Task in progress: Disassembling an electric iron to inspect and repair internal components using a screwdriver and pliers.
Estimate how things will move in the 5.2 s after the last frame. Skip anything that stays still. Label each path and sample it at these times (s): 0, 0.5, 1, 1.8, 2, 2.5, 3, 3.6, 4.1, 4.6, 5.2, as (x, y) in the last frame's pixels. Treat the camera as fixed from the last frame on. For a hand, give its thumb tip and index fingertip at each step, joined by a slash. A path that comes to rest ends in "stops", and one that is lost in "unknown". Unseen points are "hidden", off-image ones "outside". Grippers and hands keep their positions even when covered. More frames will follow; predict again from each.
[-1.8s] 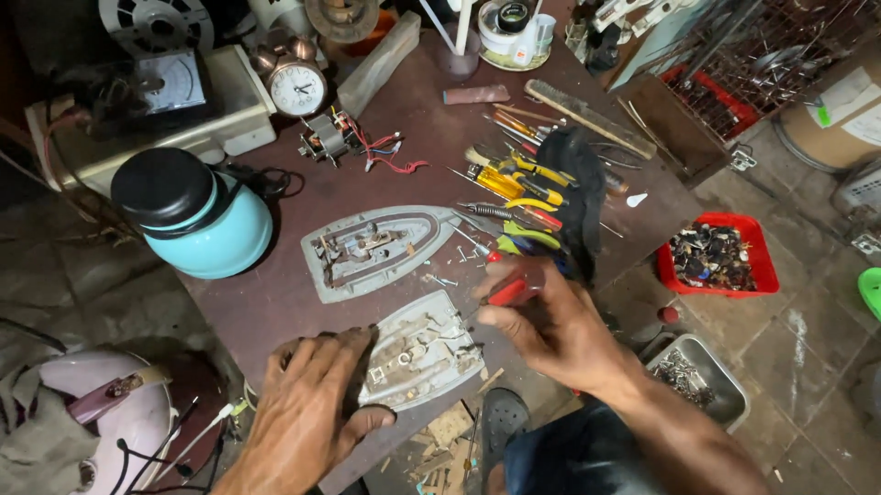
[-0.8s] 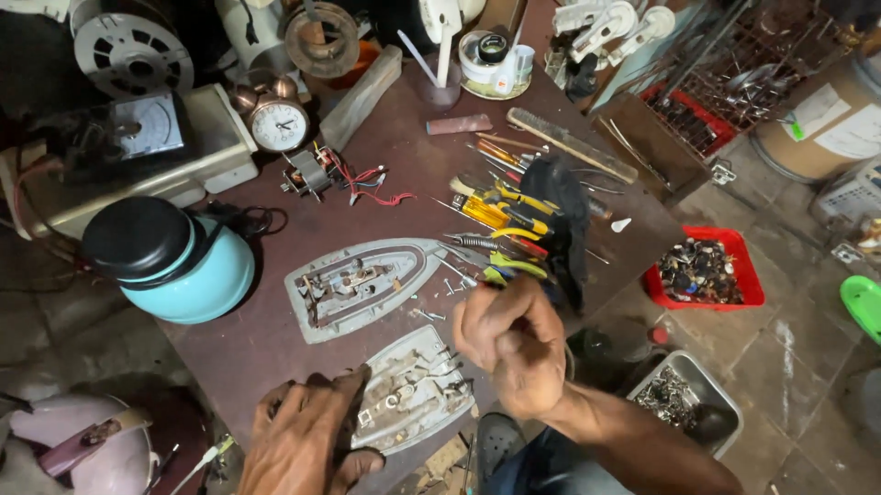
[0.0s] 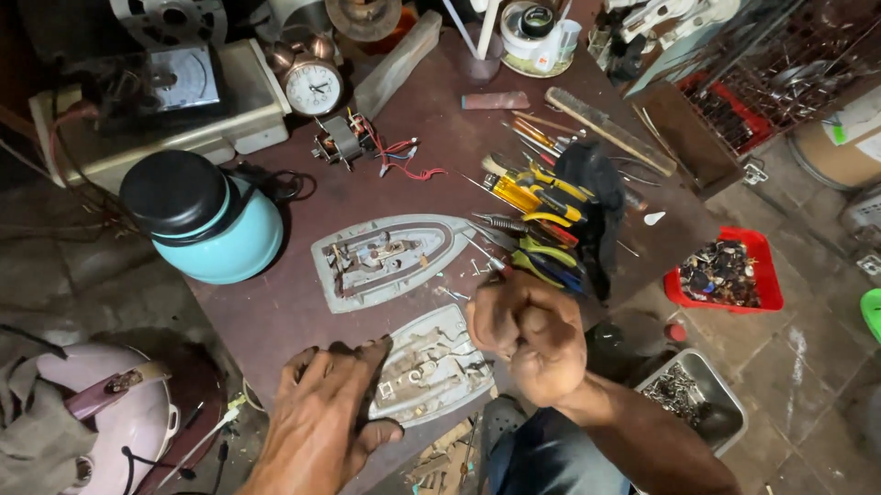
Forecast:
long red-handled screwdriver: (498, 365) (499, 367) (499, 370) (562, 347) (509, 327) stops
green-handled long-nose pliers: (526, 252) (526, 252) (526, 252) (526, 252) (526, 252) (526, 252) (525, 257) (528, 265) (591, 292) (531, 462) (492, 453)
iron soleplate with white wires: (420, 368) (423, 366) (413, 384) (410, 387) (417, 388) (418, 384) (417, 388) (420, 395) (420, 390) (424, 380) (421, 391)
left hand: (398, 434)/(382, 340) (394, 433)/(385, 337) (404, 446)/(361, 360) (392, 449)/(358, 371) (398, 451)/(359, 368) (401, 449)/(357, 365) (401, 447)/(369, 364) (413, 431)/(397, 373) (418, 454)/(381, 362) (417, 447)/(363, 341) (414, 462)/(378, 388)
right hand: (522, 310)/(513, 341) (502, 315)/(510, 346) (518, 362)/(515, 352) (572, 355)/(553, 360) (528, 351)/(507, 318) (542, 296)/(539, 255) (564, 298)/(552, 277) (534, 316)/(533, 263) (578, 330)/(574, 327) outside (493, 480)/(473, 490)

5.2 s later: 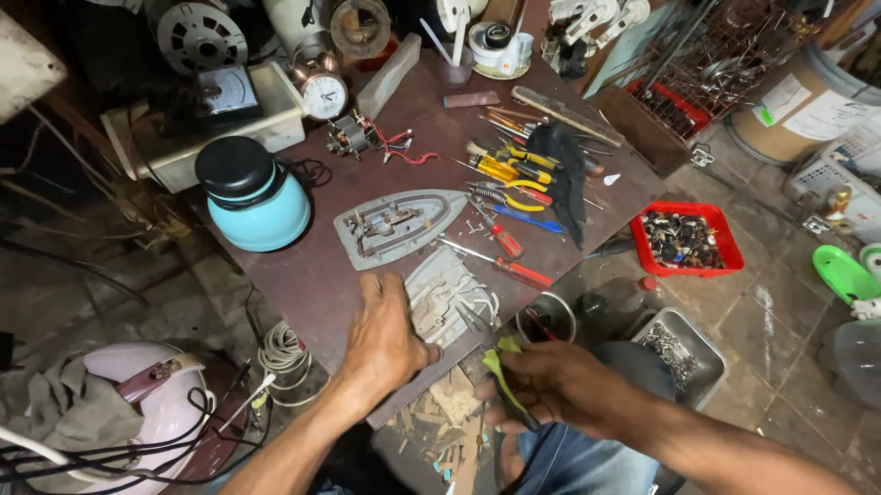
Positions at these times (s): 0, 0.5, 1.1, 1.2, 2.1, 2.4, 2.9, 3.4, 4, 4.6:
green-handled long-nose pliers: (500, 355) (500, 344) (504, 346) (504, 348) (502, 352) (492, 357) (485, 359) (484, 352) (481, 360) (491, 356)
left hand: (439, 358)/(403, 304) (430, 355)/(409, 308) (430, 350)/(411, 308) (432, 353)/(411, 305) (430, 355)/(415, 301) (434, 354)/(413, 284) (436, 357)/(408, 287) (441, 353)/(406, 277) stops
right hand: (502, 354)/(488, 371) (507, 346)/(484, 362) (497, 351)/(501, 371) (494, 355)/(499, 374) (492, 360)/(490, 380) (483, 367)/(483, 378) (481, 373)/(468, 375) (481, 367)/(461, 367) (486, 373)/(453, 366) (493, 371)/(461, 371)

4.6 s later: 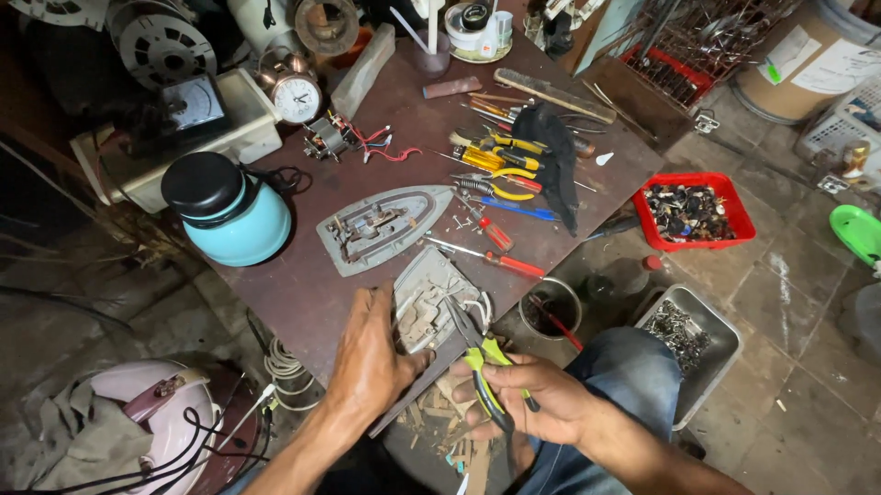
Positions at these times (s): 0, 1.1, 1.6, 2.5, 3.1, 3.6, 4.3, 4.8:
green-handled long-nose pliers: (483, 356) (494, 357) (485, 360) (490, 348) (483, 352) (484, 348) (481, 362) (533, 331)
left hand: (429, 359)/(388, 281) (429, 357)/(393, 280) (425, 356)/(392, 281) (405, 344)/(389, 280) (421, 357)/(388, 281) stops
right hand: (485, 373)/(454, 373) (501, 372)/(469, 379) (491, 376)/(459, 380) (488, 368)/(476, 364) (490, 355)/(453, 369) (473, 361)/(471, 376) (514, 394)/(494, 339) (543, 349)/(534, 318)

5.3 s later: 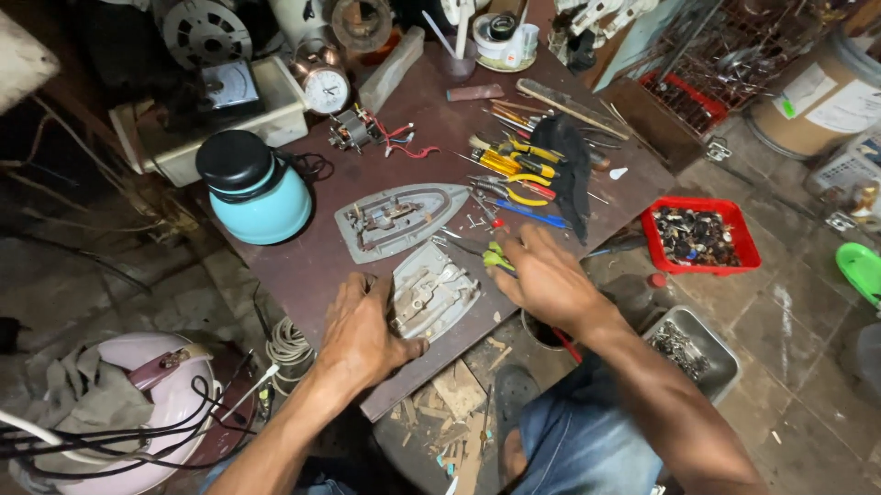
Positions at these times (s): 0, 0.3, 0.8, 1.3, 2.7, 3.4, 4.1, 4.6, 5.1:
long red-handled screwdriver: (475, 253) (475, 253) (475, 253) (516, 220) (469, 214) (408, 211) (378, 207) (369, 203) (360, 198)
iron soleplate with white wires: (424, 297) (414, 298) (417, 294) (417, 296) (410, 301) stops
left hand: (424, 353)/(389, 282) (410, 357)/(383, 281) (419, 353)/(387, 270) (415, 355)/(393, 268) (408, 359)/(389, 283) (410, 357)/(391, 282) (410, 353)/(391, 277) (389, 352)/(389, 270) (406, 352)/(392, 270)
right hand: (492, 272)/(500, 250) (485, 275)/(480, 241) (548, 259)/(515, 227) (531, 252)/(535, 247) (522, 186)/(503, 178) (419, 232)/(415, 200) (394, 193)/(368, 200) (390, 213)/(384, 226) (379, 236)/(355, 221)

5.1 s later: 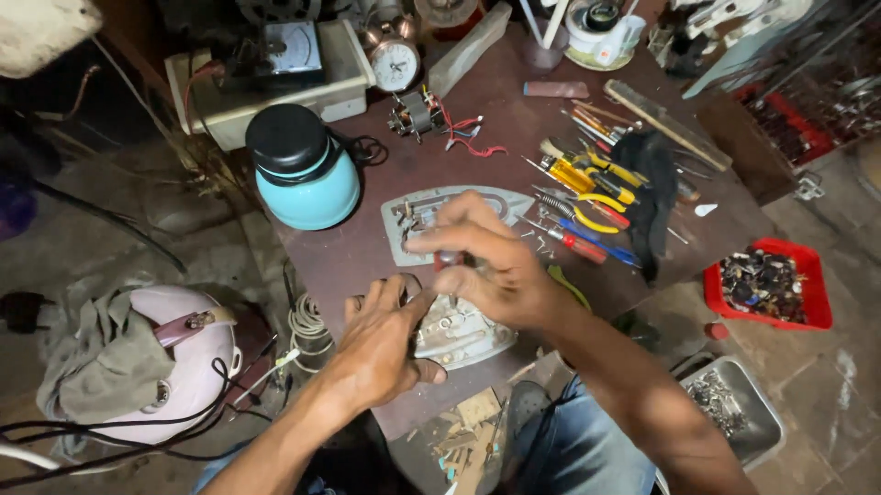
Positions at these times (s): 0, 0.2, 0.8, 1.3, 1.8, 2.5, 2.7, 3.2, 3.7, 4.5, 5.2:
long red-handled screwdriver: (447, 267) (468, 279) (463, 269) (465, 268) (468, 262) (467, 261) (463, 258) (459, 263) (423, 260) (391, 243) (446, 266)
iron soleplate with white wires: (450, 331) (451, 329) (442, 356) stops
left hand: (439, 380)/(437, 284) (442, 360)/(438, 294) (468, 303)/(467, 293) (473, 309)/(468, 291) (482, 307)/(469, 282) (483, 304)/(474, 278) (466, 301)/(470, 294) (469, 299)/(466, 280) (455, 289)/(451, 271) (421, 274)/(417, 253) (469, 292)/(475, 277)
right hand: (442, 272)/(415, 247) (476, 258)/(450, 232) (456, 281)/(452, 225) (445, 288)/(445, 228) (441, 280)/(453, 195) (440, 278)/(458, 183) (440, 280)/(455, 185) (435, 293)/(440, 202) (460, 277)/(443, 269) (460, 300)/(459, 302) (473, 277)/(482, 186)

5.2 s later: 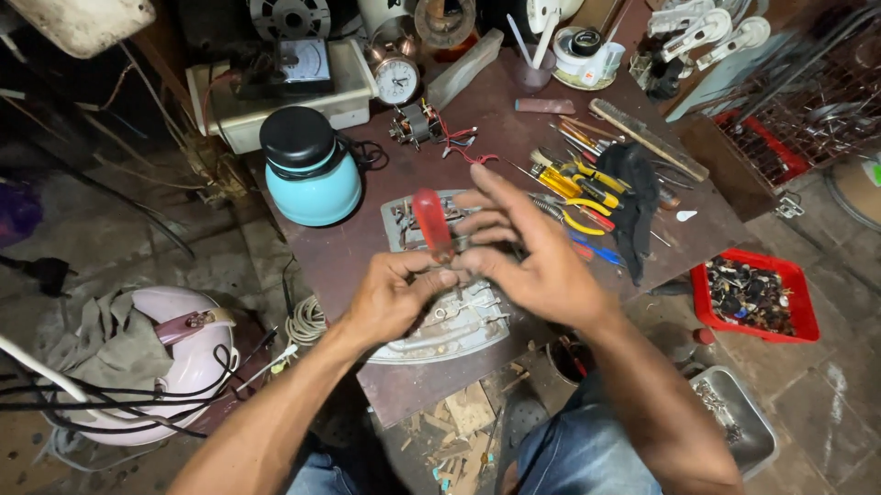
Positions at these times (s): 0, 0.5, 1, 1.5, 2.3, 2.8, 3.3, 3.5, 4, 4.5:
long red-handled screwdriver: (440, 247) (477, 264) (491, 251) (490, 260) (501, 272) (505, 277) (510, 284) (506, 274) (507, 270) (512, 279)
iron soleplate with white wires: (440, 325) (440, 325) (449, 316) (452, 316) (455, 316) (457, 309) (457, 318) stops
left hand: (462, 275)/(467, 262) (488, 300)/(478, 287) (470, 349)/(465, 286) (465, 344)/(459, 285) (467, 343)/(455, 290) (470, 336)/(456, 286) (469, 343)/(455, 287) stops
right hand: (465, 255)/(474, 172) (475, 276)/(477, 194) (481, 258)/(494, 175) (479, 275)/(489, 196) (517, 236)/(511, 214) (523, 232)/(506, 225) (517, 257)/(493, 236) (486, 271)/(495, 221) (487, 262)/(492, 220) (496, 276)/(500, 233)

